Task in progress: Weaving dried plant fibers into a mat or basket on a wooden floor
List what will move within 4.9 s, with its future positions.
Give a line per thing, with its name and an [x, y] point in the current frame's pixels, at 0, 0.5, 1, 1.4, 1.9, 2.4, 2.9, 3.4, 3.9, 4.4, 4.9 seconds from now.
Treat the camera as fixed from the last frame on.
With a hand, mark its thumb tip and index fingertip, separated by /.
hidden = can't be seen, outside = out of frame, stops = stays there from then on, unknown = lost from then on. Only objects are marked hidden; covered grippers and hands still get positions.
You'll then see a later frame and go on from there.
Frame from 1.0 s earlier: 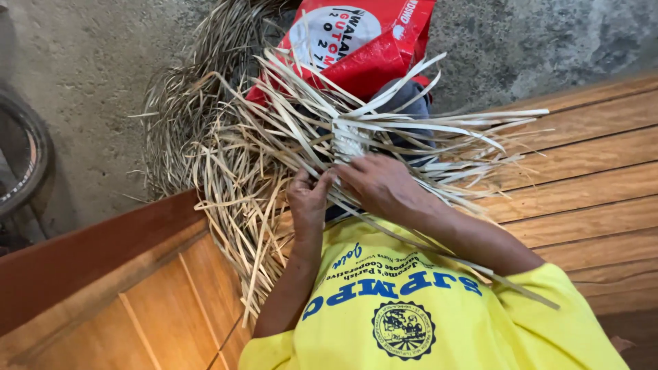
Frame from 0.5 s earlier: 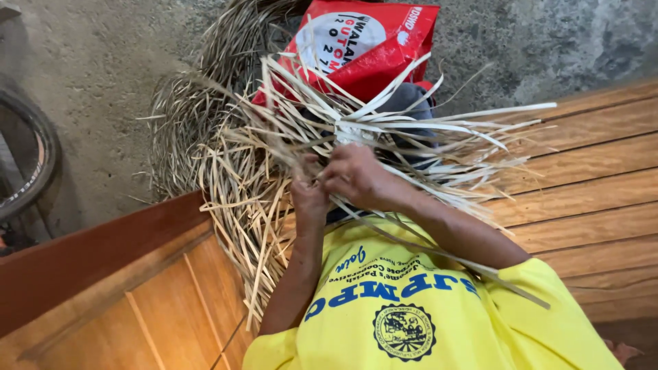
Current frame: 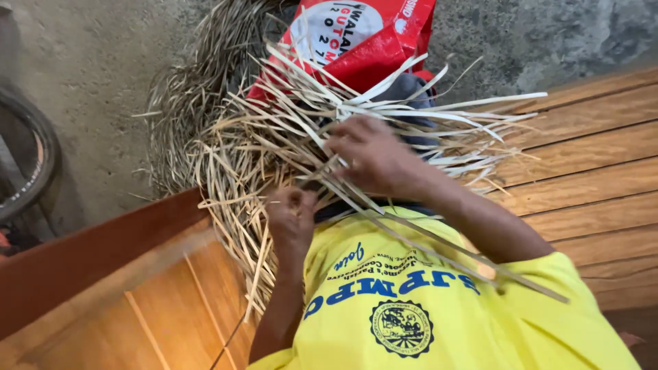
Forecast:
partly woven straw piece with loose strips: [347, 139] [350, 139] [350, 149] [348, 151] [353, 144] stops
left hand: [316, 196]/[306, 200] [323, 166]/[307, 166] [325, 172]/[323, 169] [321, 166]/[322, 166] [323, 175]/[323, 173] [321, 177]/[324, 171] [320, 180]/[326, 174] [329, 185]/[326, 179] [331, 176]/[334, 172] [321, 167]/[328, 172] [333, 174]/[333, 178]
right hand: [331, 179]/[322, 152] [349, 183]/[330, 150] [333, 143]/[336, 113] [367, 196]/[332, 160] [325, 172]/[327, 163] [325, 168]/[328, 169] [328, 181]/[333, 180] [320, 170]/[327, 169] [326, 169]/[335, 164] [333, 175]/[341, 172] [324, 161]/[327, 158]

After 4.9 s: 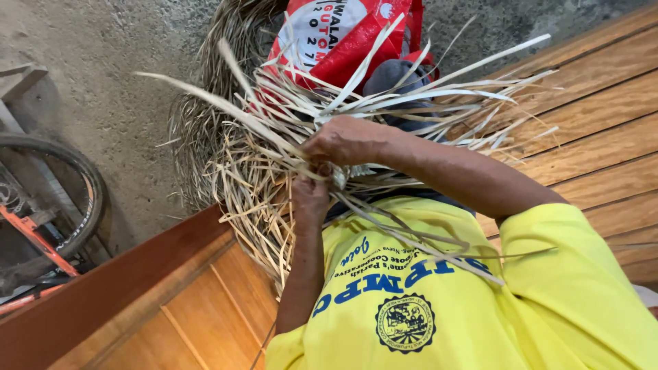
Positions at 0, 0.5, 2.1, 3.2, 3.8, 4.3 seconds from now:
left hand: [327, 172]/[328, 176] [322, 160]/[323, 162] [322, 193]/[306, 180] [310, 172]/[310, 168] [308, 171]/[313, 172] [315, 170]/[317, 163]
right hand: [314, 162]/[318, 158] [332, 185]/[336, 191] [281, 221]/[278, 221] [307, 168]/[312, 165] [308, 167]/[316, 163] [318, 175]/[318, 172]

